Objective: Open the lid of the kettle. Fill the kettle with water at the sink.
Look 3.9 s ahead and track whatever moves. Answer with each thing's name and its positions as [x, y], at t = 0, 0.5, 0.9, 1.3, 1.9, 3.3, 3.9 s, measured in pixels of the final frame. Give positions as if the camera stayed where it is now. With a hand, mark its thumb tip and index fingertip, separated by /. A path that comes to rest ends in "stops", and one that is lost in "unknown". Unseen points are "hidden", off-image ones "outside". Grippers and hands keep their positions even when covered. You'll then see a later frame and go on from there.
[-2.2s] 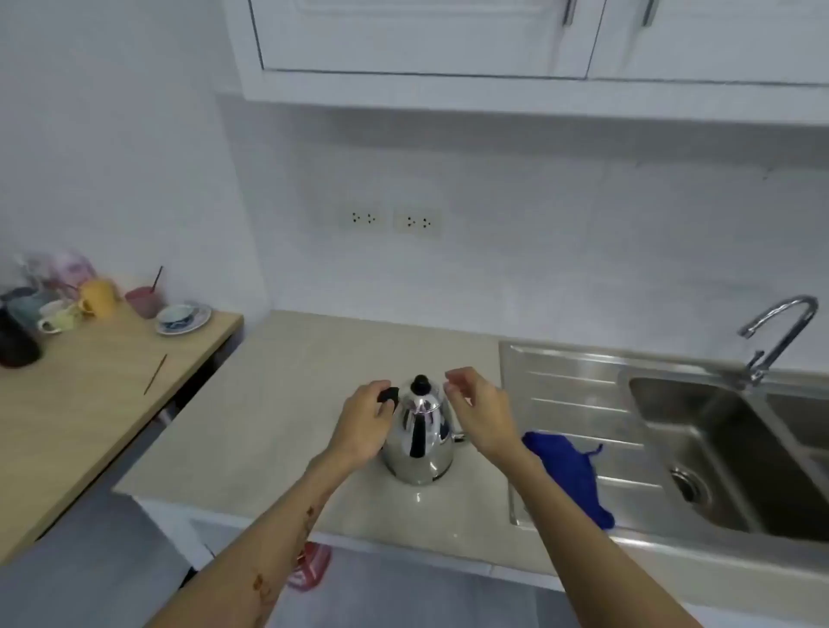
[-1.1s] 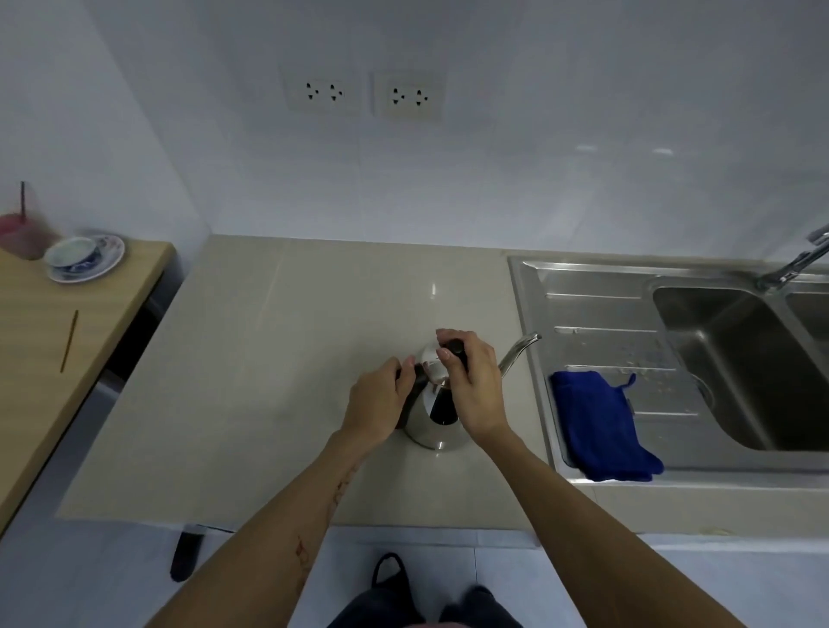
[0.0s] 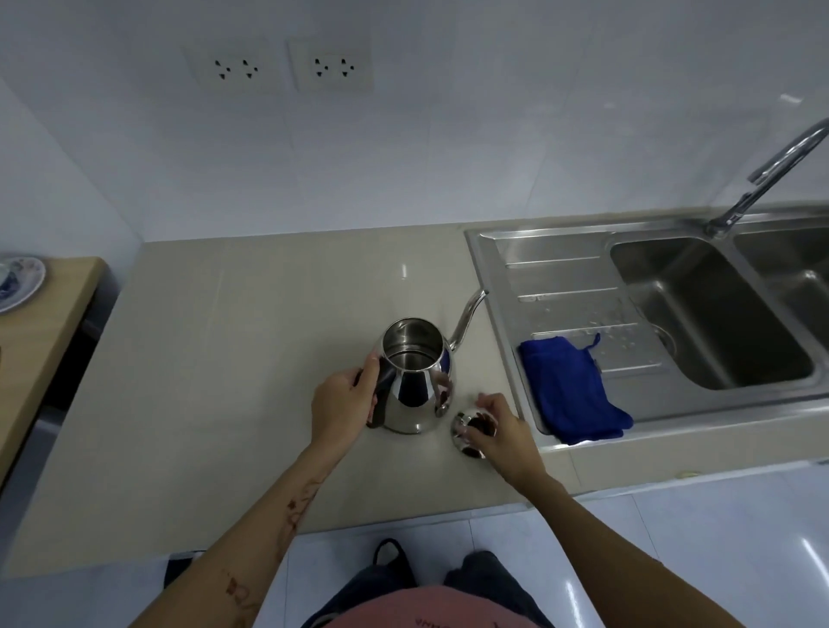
steel gooseneck kettle: [414, 381] [523, 305] [703, 277] [741, 256] [727, 238] stops
steel kettle lid with black knob: [474, 431] [506, 425] hidden hidden hidden hidden hidden
chrome faucet lever: [742, 203] [742, 203] [742, 203] [757, 201] hidden [749, 185] [749, 185]
left hand: [374, 354]/[374, 403] [489, 268]/[491, 316] [674, 239]/[684, 282] [723, 211]/[730, 250] [707, 198]/[721, 229] [704, 192]/[705, 223] [707, 191]/[709, 222]
right hand: [461, 429]/[475, 405] [607, 313]/[603, 312] [771, 247]/[765, 252] [777, 215]/[767, 201] [727, 215]/[712, 183] [755, 230]/[736, 217] [755, 227]/[735, 216]

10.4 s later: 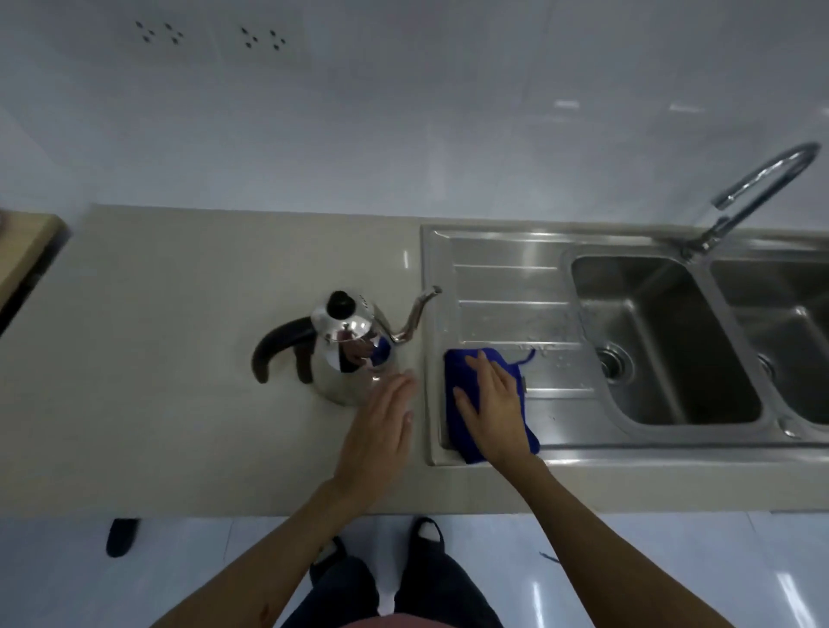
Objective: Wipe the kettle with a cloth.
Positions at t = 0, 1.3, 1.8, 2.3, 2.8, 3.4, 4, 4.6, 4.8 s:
blue cloth: [486, 403] [361, 320] [355, 348] [360, 328] [341, 309] [353, 343] [363, 356] [365, 348] [358, 406]
left hand: [407, 409]/[414, 377] [280, 347]/[293, 323] [282, 355]/[296, 316] [278, 356]/[293, 318] [279, 354]/[291, 311] [283, 358]/[295, 312] [306, 366]/[317, 348] [330, 345]/[329, 304] [330, 348]/[322, 309]
right hand: [459, 389]/[468, 359] [377, 334]/[370, 286] [353, 390]/[361, 331] [371, 370]/[325, 344] [334, 308]/[306, 319] [337, 382]/[358, 319] [364, 355]/[374, 315] [355, 376]/[372, 337] [363, 403]/[373, 368]

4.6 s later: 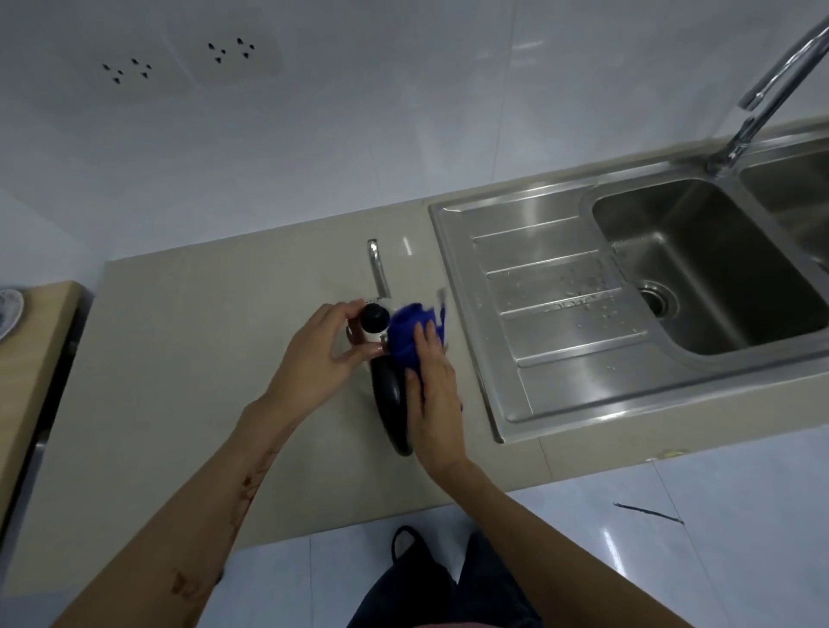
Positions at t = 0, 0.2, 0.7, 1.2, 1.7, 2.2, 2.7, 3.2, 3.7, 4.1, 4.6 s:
steel gooseneck kettle: [387, 352] [392, 349] [392, 353] [389, 351] [391, 348] [387, 343] [394, 344] [393, 353] [395, 363] stops
steel kettle lid with black knob: [374, 322] [374, 324] [375, 326] [372, 325] [376, 324] [375, 324] [378, 322] [384, 333] [387, 342] stops
blue cloth: [414, 342] [419, 401] [442, 443] [447, 444] [433, 349] [415, 311] [432, 381] [412, 357] [420, 355] [425, 382] [416, 373]
left hand: [378, 346]/[366, 306] [379, 350]/[361, 312] [380, 352]/[363, 315] [378, 351]/[360, 314] [378, 352]/[359, 313] [377, 350]/[360, 314] [380, 348]/[361, 314] [382, 359]/[371, 329] [377, 365]/[388, 328] [370, 365]/[387, 318] [390, 355]/[387, 312]
right hand: [410, 372]/[418, 329] [423, 396]/[423, 360] [430, 433]/[424, 423] [434, 416]/[425, 406] [434, 354]/[432, 337] [417, 314]/[413, 284] [452, 342]/[442, 346] [418, 339]/[418, 314] [420, 332]/[415, 304] [439, 349]/[431, 332] [424, 341]/[408, 331]

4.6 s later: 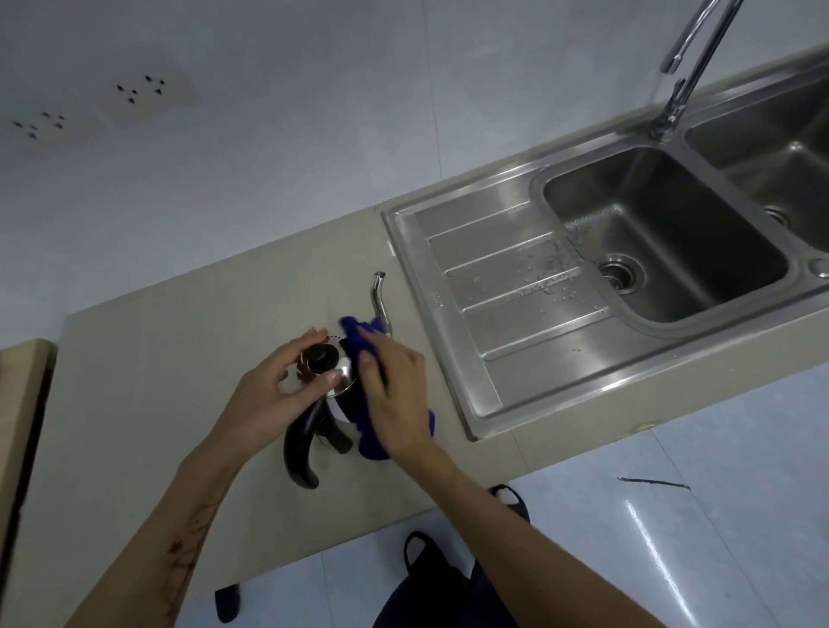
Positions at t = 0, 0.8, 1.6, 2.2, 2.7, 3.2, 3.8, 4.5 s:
steel gooseneck kettle: [345, 382] [347, 401] [348, 408] [343, 399] [347, 392] [342, 399] [351, 401] [337, 404]
steel kettle lid with black knob: [325, 363] [327, 373] [325, 373] [326, 370] [326, 369] [323, 371] [327, 372] [314, 381]
blue cloth: [367, 386] [382, 398] [433, 344] [378, 402] [403, 414] [398, 404] [380, 367] [380, 399]
left hand: [335, 372]/[329, 329] [334, 395]/[322, 344] [335, 391]/[325, 344] [335, 386]/[323, 341] [332, 387]/[325, 345] [326, 390]/[337, 338] [336, 393]/[316, 340] [314, 403]/[312, 344]
right hand: [370, 353]/[354, 344] [378, 356]/[363, 365] [434, 382]/[404, 367] [384, 349]/[377, 348] [409, 347]/[398, 361] [398, 360]/[377, 346] [370, 342]/[360, 351] [389, 433]/[365, 410]

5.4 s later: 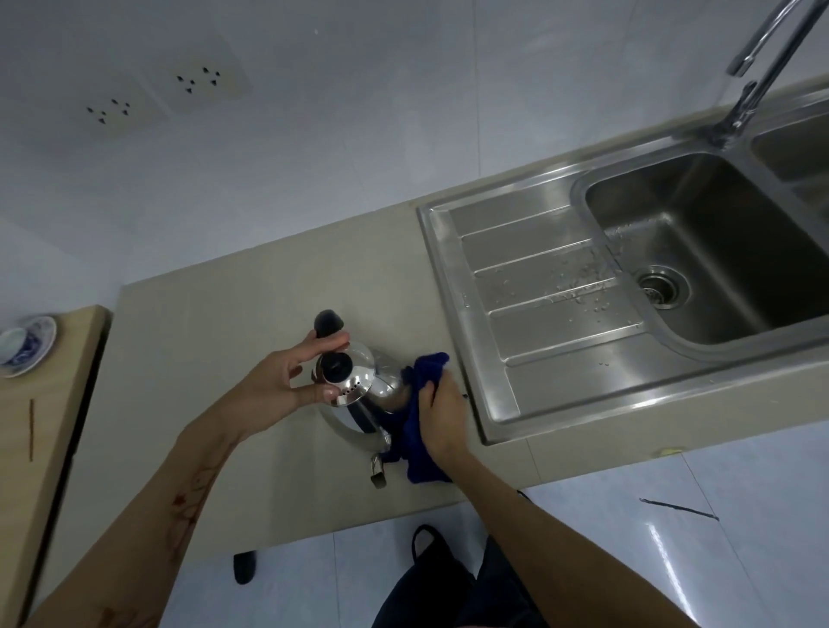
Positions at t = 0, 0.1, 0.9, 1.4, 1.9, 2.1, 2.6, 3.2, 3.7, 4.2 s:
blue cloth: [420, 417] [413, 389] [367, 398] [401, 375] [405, 396] [393, 396] [413, 439] [419, 417] [419, 431] [395, 324]
left hand: [339, 394]/[351, 335] [342, 391]/[337, 329] [334, 384]/[337, 336] [334, 384]/[335, 335] [335, 391]/[338, 340] [335, 390]/[338, 341] [333, 389]/[339, 341] [332, 388]/[338, 341] [334, 391]/[340, 347] [368, 412]/[354, 349]
right hand: [430, 380]/[423, 385] [423, 362]/[410, 345] [350, 367]/[350, 333] [402, 337]/[398, 319] [396, 347]/[388, 346] [385, 357]/[378, 350] [422, 368]/[419, 385] [409, 351]/[400, 359] [410, 359]/[403, 366] [396, 313]/[384, 304]

